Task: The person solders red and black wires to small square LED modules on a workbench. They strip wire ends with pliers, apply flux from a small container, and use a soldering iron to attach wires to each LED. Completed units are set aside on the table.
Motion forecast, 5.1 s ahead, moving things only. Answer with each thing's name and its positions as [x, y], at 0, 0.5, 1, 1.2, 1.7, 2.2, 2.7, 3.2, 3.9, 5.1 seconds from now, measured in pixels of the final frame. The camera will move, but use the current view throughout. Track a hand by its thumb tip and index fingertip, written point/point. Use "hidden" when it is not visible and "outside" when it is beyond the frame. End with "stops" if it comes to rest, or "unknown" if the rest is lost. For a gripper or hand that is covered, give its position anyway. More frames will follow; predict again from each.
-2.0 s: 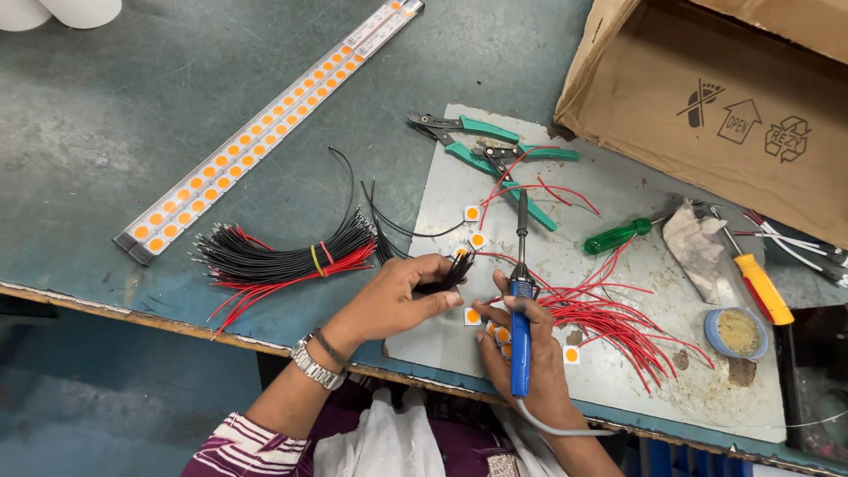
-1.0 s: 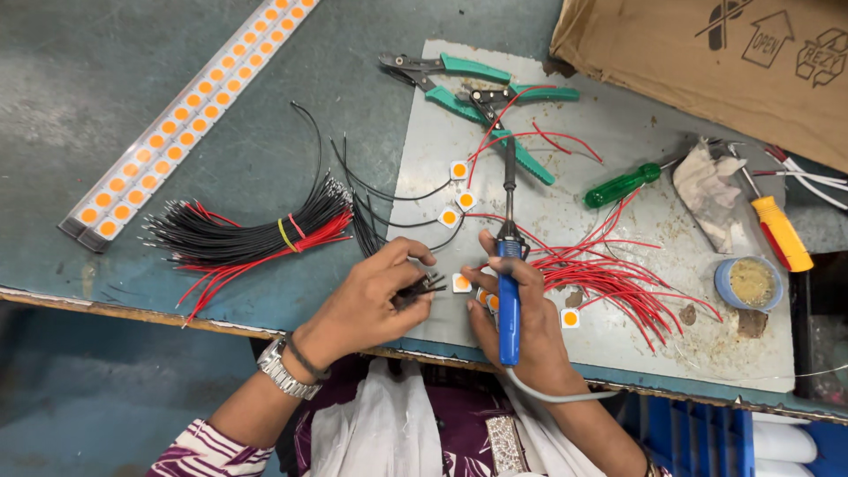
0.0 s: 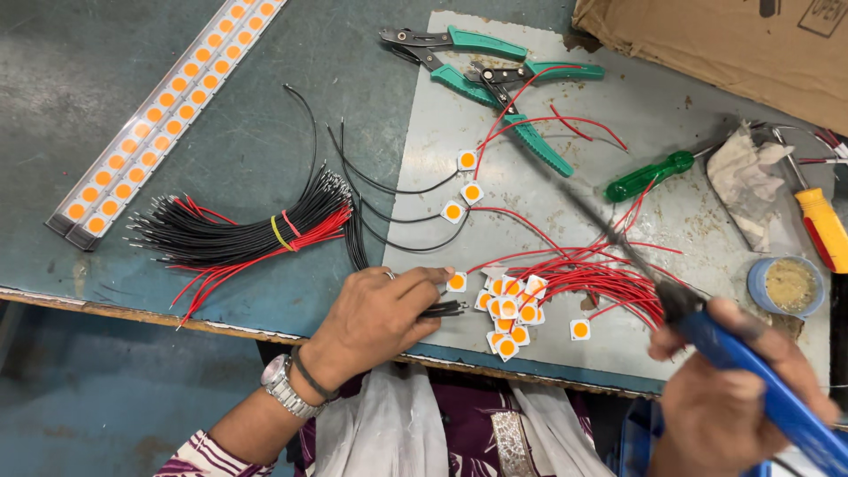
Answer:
blue soldering iron: [692, 318] [593, 321] [568, 316] [555, 323] [576, 320] [565, 320] [647, 308] [536, 238] [499, 266] [504, 285]
square LED module with red wire: [456, 281] [457, 281] [455, 279] [456, 280] [457, 280] [458, 281] [457, 282] [454, 260] [459, 256] [456, 273]
bunch of LED modules with red wires: [537, 291] [537, 291] [537, 291] [537, 291] [537, 291] [537, 291] [537, 291] [537, 291] [555, 282] [548, 292]
left hand: [434, 324]/[428, 300] [431, 321]/[423, 307] [426, 308]/[417, 307] [426, 310]/[419, 305] [425, 313]/[421, 305] [426, 313]/[424, 305] [426, 313]/[424, 303] [428, 300]/[422, 278] [424, 292]/[418, 277] [434, 341]/[434, 317]
right hand: [747, 378]/[750, 333] [617, 317]/[624, 301] [585, 309]/[592, 301] [577, 319]/[580, 307] [598, 312]/[599, 299] [583, 313]/[592, 302] [668, 291]/[660, 271] [495, 291]/[529, 251] [463, 304]/[486, 276] [476, 319]/[493, 299]

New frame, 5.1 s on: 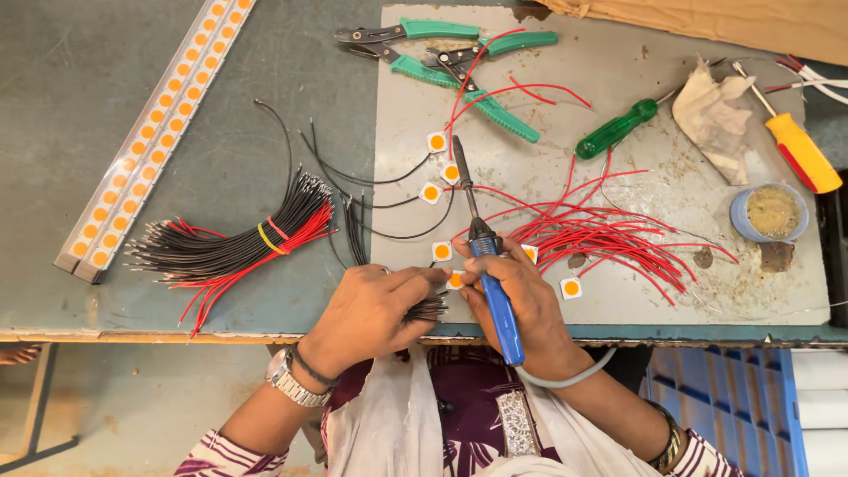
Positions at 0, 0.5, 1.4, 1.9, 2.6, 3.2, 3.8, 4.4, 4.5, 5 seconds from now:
blue soldering iron: [485, 252] [716, 278] outside outside outside outside outside [643, 312] [608, 313] [547, 308]
small bunch of black wires: [383, 297] [383, 289] [343, 227] [340, 237] [347, 260] [347, 262] [355, 269] [384, 298] stops
square LED module with red wire: [456, 280] [458, 279] [435, 283] [435, 285] [437, 285] [439, 284] [444, 283] [454, 279] stops
left hand: [430, 319]/[426, 294] [432, 323]/[428, 298] [439, 295]/[433, 282] [430, 293]/[423, 291] [423, 302]/[416, 294] [413, 296]/[416, 289] [420, 313]/[414, 291] [432, 322]/[436, 283] stops
right hand: [466, 290]/[475, 266] [729, 334]/[740, 282] outside outside outside outside outside [685, 305]/[683, 297] [638, 306]/[631, 298] [553, 302]/[552, 293]

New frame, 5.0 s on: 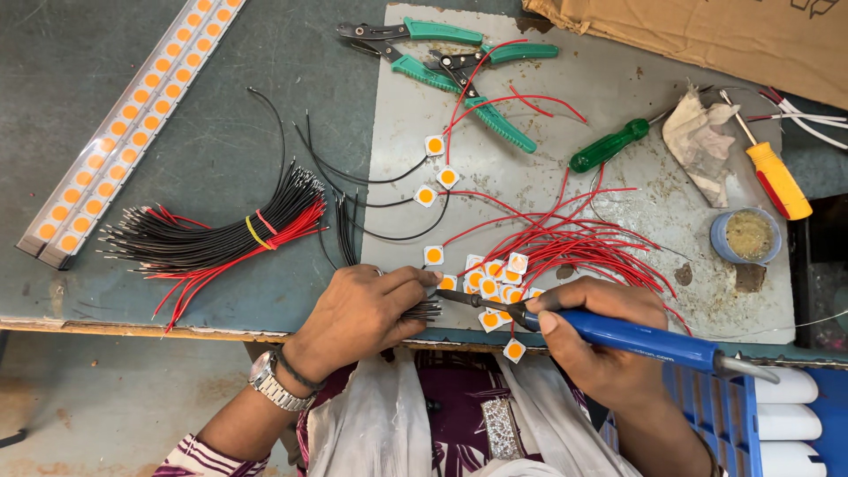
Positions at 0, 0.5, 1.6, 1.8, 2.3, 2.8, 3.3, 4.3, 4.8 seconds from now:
blue soldering iron: [538, 318] [557, 323] [562, 325] [603, 316] [619, 296] [526, 342] [516, 278] [511, 277] [508, 282]
small bunch of black wires: [372, 297] [372, 294] [371, 294] [370, 292] [365, 295] [360, 276] [372, 267] [400, 318] [399, 313]
square LED module with red wire: [447, 282] [446, 283] [446, 283] [447, 283] [445, 271] [451, 254] [453, 229] stops
square LED module with red wire: [514, 350] [514, 350] [514, 350] [514, 350] [514, 350] [514, 350] [495, 305] [473, 306] [474, 308]
bunch of LED modules with red wires: [518, 262] [518, 262] [518, 262] [518, 262] [518, 262] [518, 262] [514, 242] [514, 233] [514, 233]
left hand: [420, 327]/[419, 298] [419, 326]/[418, 299] [421, 326]/[418, 301] [421, 325]/[419, 299] [421, 313]/[425, 288] [410, 289]/[398, 266] [413, 268]/[410, 253] [444, 338]/[440, 318] [439, 336]/[436, 316]
right hand: [544, 312]/[544, 303] [560, 313]/[561, 308] [574, 318]/[572, 308] [627, 311]/[617, 299] [576, 346]/[614, 306] [504, 365]/[518, 361] [487, 321]/[506, 290] stops

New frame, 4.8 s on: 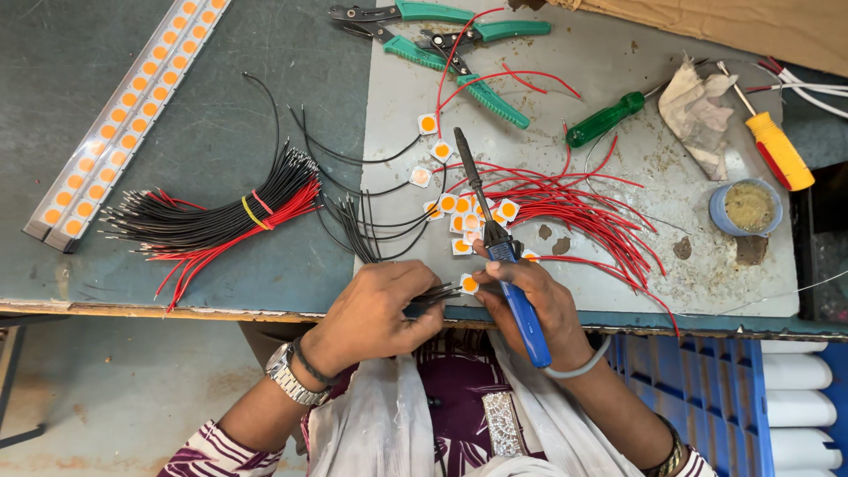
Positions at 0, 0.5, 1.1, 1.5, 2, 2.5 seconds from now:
blue soldering iron: [502, 256] [500, 257] [652, 312] [589, 311] [571, 311] [573, 310]
right hand: [482, 296]/[493, 265] [482, 297]/[493, 264] [677, 317]/[680, 292] [607, 304]/[605, 288] [583, 312]/[585, 296] [587, 305]/[596, 285]

